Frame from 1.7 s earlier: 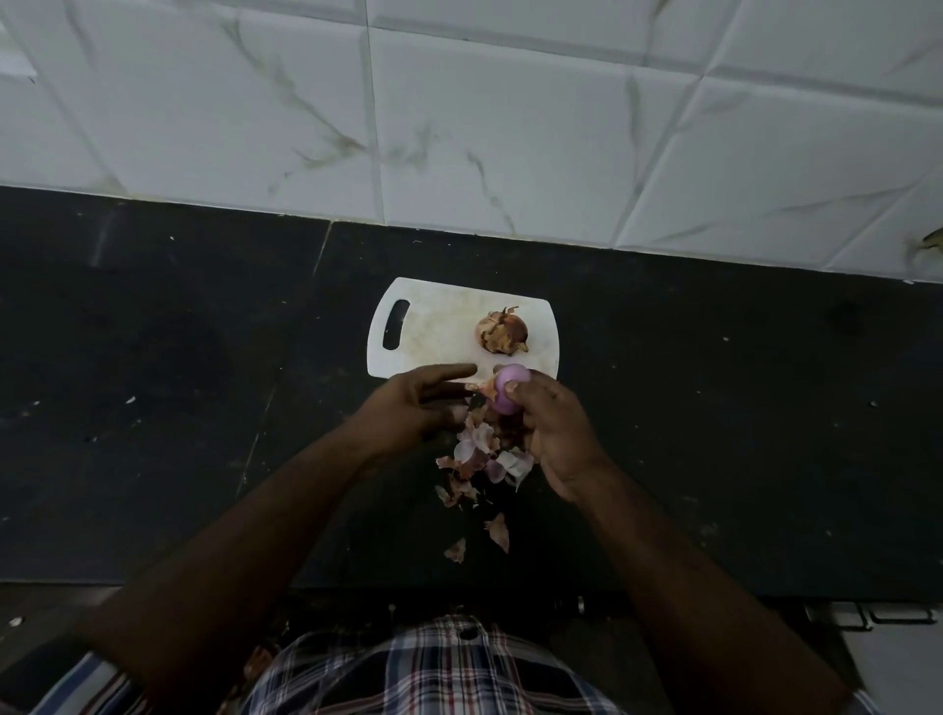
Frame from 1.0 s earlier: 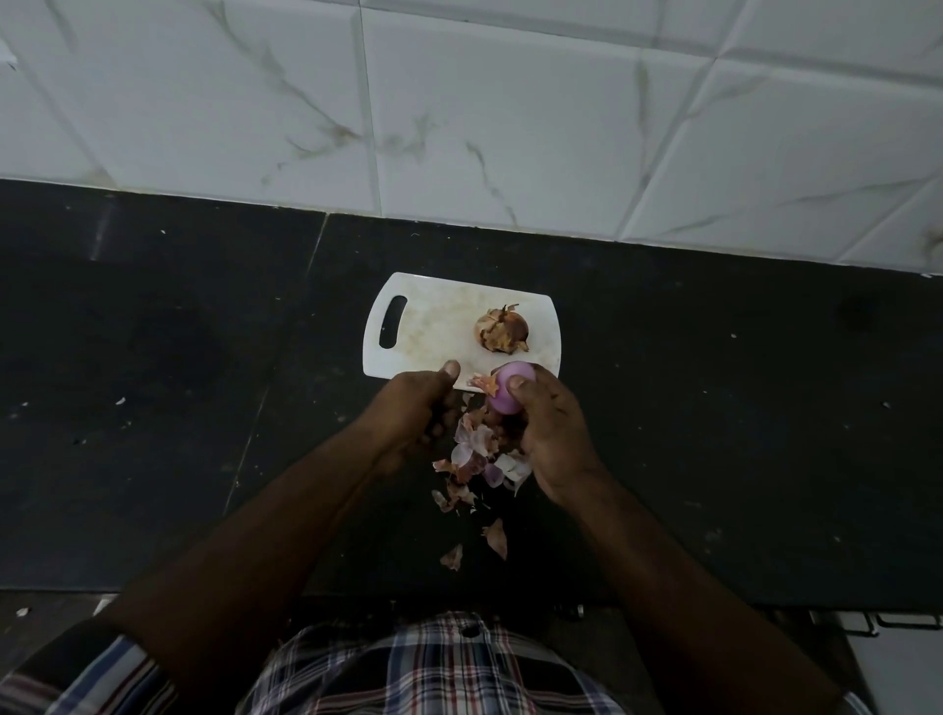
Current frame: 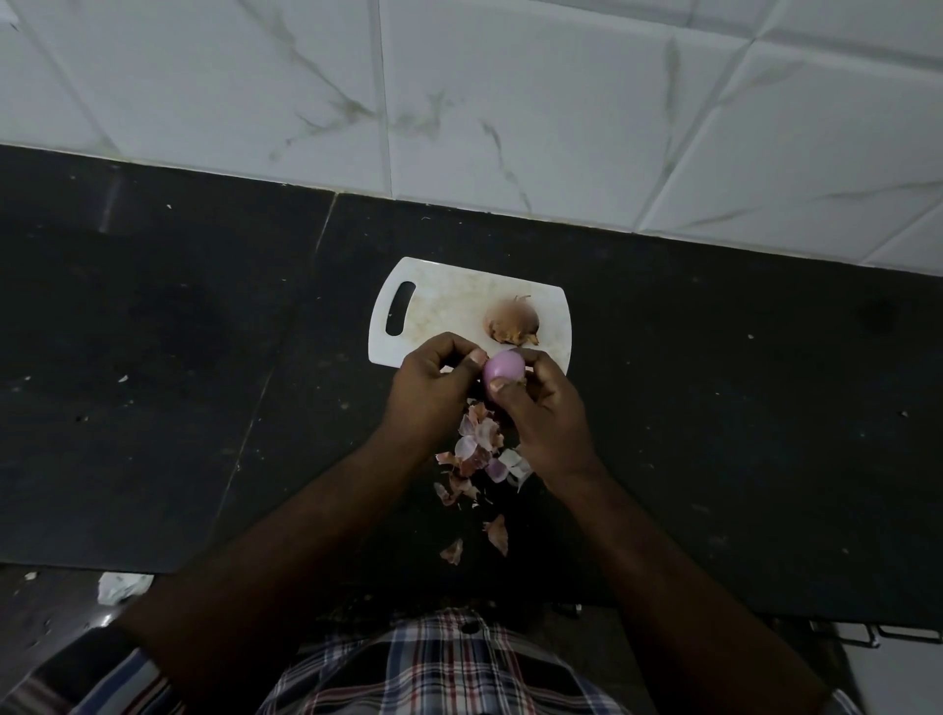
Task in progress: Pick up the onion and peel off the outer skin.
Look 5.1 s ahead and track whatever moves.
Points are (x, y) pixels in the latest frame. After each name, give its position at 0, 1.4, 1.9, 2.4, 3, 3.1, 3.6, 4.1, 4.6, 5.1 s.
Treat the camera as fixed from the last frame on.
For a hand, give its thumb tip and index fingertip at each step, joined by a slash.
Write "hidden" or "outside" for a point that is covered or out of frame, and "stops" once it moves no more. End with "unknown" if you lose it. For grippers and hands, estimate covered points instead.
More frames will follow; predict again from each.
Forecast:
small purple onion: (504, 370) (520, 393) (516, 400) (525, 399) (522, 406) (516, 405) (502, 421) (496, 411) (484, 413) (474, 402)
left hand: (477, 354)/(487, 363) (459, 402)/(480, 384) (489, 399)/(496, 390) (446, 358)/(458, 359) (512, 398)/(498, 403) (504, 394)/(494, 402) (448, 343)/(460, 350) (508, 439)/(508, 389) (495, 443)/(495, 388) (488, 430)/(483, 375)
right hand: (492, 378)/(494, 357) (507, 404)/(503, 363) (499, 415)/(496, 367) (505, 417)/(507, 377) (498, 421)/(510, 385) (490, 416)/(506, 383) (482, 424)/(487, 400) (509, 398)/(503, 391) (546, 362)/(535, 356) (490, 402)/(492, 382)

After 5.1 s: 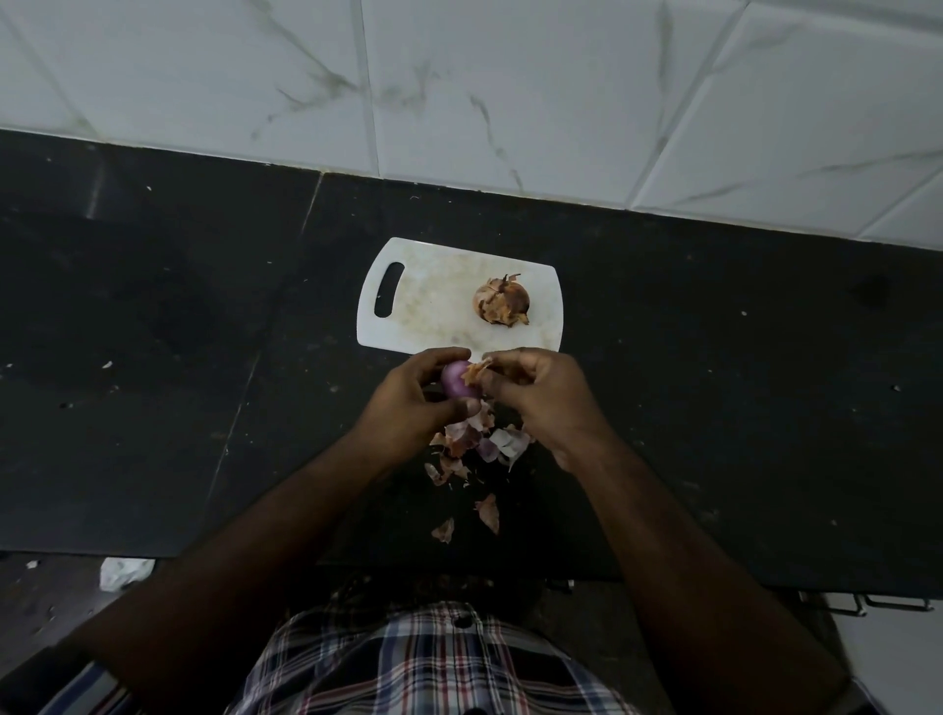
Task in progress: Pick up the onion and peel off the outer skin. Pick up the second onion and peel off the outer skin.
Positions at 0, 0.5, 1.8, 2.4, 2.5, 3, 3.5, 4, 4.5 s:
small purple onion: (461, 380) (467, 392) (446, 386) (437, 372) (426, 369) (428, 304) (450, 275) (458, 283) (454, 285)
large brown-skinned onion: (502, 301) (502, 301) (502, 301) (502, 301) (502, 301) (502, 301) (502, 301) (504, 303) (514, 327)
left hand: (475, 409)/(470, 353) (470, 399)/(485, 376) (453, 401)/(458, 366) (452, 397)/(448, 349) (447, 391)/(441, 336) (442, 308)/(428, 292) (464, 270)/(442, 258) (466, 253)/(443, 268) (402, 289)/(427, 278)
right hand: (477, 380)/(480, 360) (502, 373)/(491, 374) (501, 363)/(491, 367) (511, 361)/(501, 341) (496, 405)/(481, 370) (468, 382)/(473, 370) (505, 323)/(534, 270) (493, 319)/(513, 285) (504, 344)/(525, 302)

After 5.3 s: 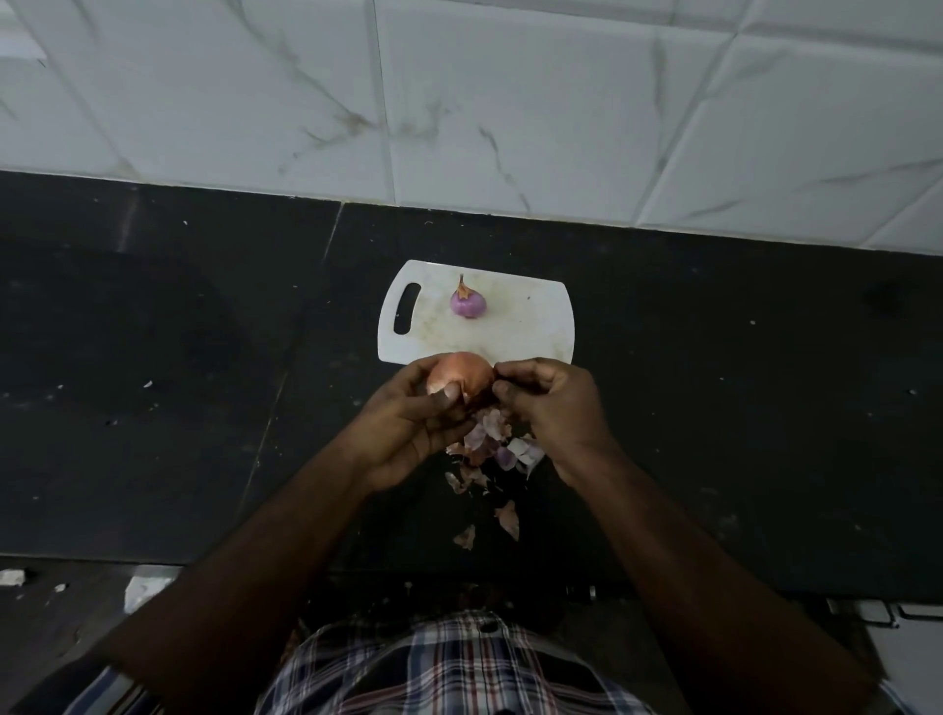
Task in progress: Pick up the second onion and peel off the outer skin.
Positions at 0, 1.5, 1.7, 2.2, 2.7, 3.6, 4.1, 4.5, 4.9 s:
large brown-skinned onion: (461, 379) (464, 382) (458, 387) (454, 386) (440, 379) (431, 369) (444, 379) stops
left hand: (464, 397)/(463, 364) (455, 383)/(463, 346) (450, 395)/(461, 347) (452, 375)/(471, 370) (442, 379)/(442, 357) (433, 369)/(439, 348) (445, 388)/(454, 348) (439, 401)/(449, 344) (425, 390)/(445, 345)
right hand: (496, 385)/(497, 364) (504, 387)/(501, 372) (521, 393)/(515, 386) (495, 374)/(490, 358) (515, 391)/(506, 380) (519, 413)/(491, 401) (452, 367)/(455, 353) (473, 371)/(466, 362) (485, 379)/(478, 356)

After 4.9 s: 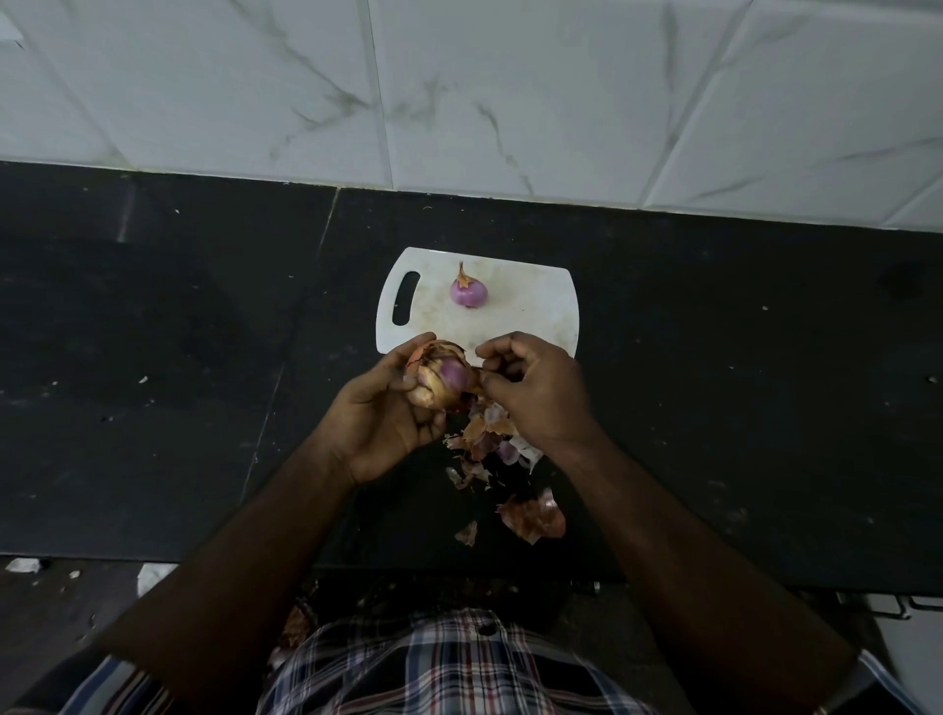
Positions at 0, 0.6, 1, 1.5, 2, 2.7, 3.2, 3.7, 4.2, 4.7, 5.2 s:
large brown-skinned onion: (439, 374) (446, 386) (444, 372) (423, 365) (445, 373) (452, 363) (459, 369) (443, 364) (458, 366) (455, 366) (452, 357)
left hand: (422, 387)/(444, 338) (462, 381)/(451, 349) (449, 368)/(459, 347) (421, 349)/(442, 349) (436, 349)/(463, 357) (444, 336)/(468, 344) (448, 343)/(475, 354) (431, 341)/(455, 347) (447, 331)/(467, 345) (456, 333)/(464, 351) (454, 331)/(449, 343)
right hand: (486, 373)/(478, 350) (475, 381)/(473, 364) (492, 390)/(484, 376) (501, 387)/(500, 381) (453, 370)/(449, 329) (471, 358)/(464, 332) (501, 362)/(490, 349) (531, 370)/(524, 346) (454, 385)/(456, 328) (475, 370)/(474, 347) (503, 357)/(489, 343)

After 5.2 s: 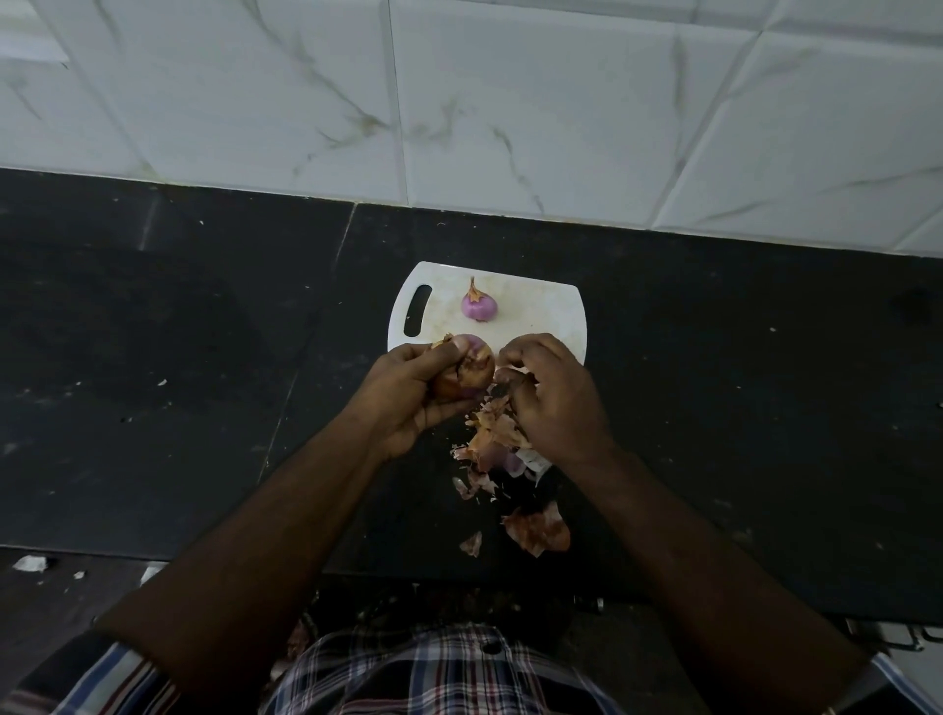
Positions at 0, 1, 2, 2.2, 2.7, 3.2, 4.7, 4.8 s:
left hand: (465, 343)/(460, 355) (477, 345)/(478, 361) (469, 351)/(471, 350) (463, 352)/(483, 349) (448, 344)/(468, 348) stops
right hand: (512, 370)/(499, 356) (514, 386)/(497, 375) (518, 350)/(527, 355) (529, 363)/(536, 371) (551, 387)/(524, 374) (480, 376)/(488, 360) (503, 357)/(506, 355) (516, 347)/(517, 349)

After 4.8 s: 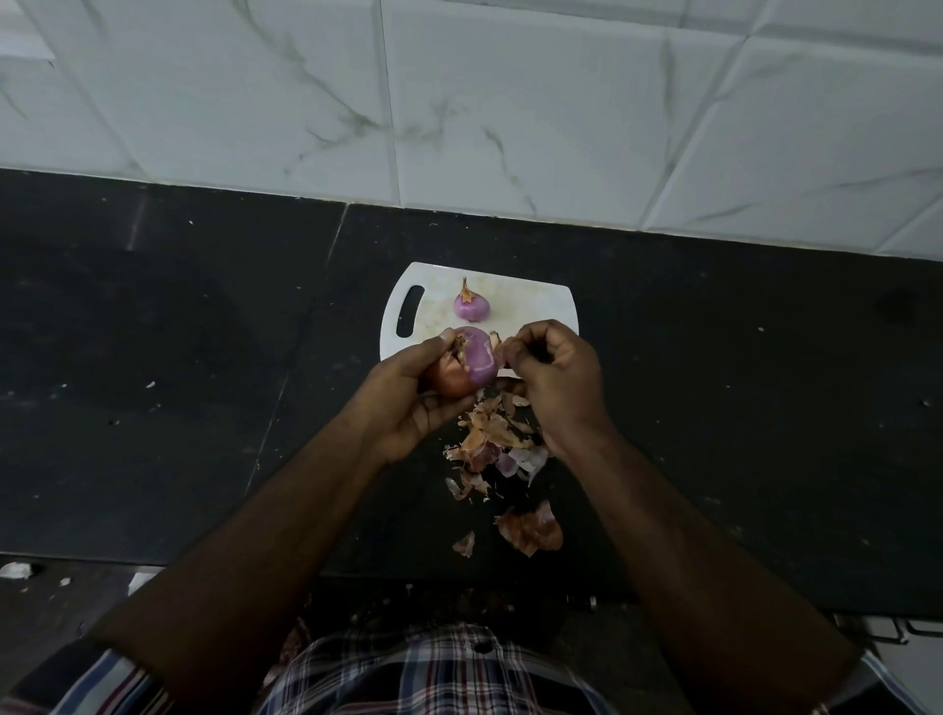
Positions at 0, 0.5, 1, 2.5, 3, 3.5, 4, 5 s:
large brown-skinned onion: (464, 363) (468, 372) (467, 367) (471, 380) (465, 380) (477, 387) (468, 377) (463, 381)
left hand: (457, 337)/(466, 348) (461, 353)/(471, 355) (448, 345)/(471, 352) (486, 386)/(484, 361) (462, 340)/(482, 365) (470, 341)/(479, 386) (465, 332)/(487, 369) (455, 359)/(471, 382)
right hand: (508, 347)/(508, 349) (514, 340)/(507, 333) (525, 382)/(518, 369) (508, 362)/(505, 349) (466, 406)/(472, 351) (459, 409)/(483, 384) (451, 411)/(472, 350) (521, 375)/(522, 367)

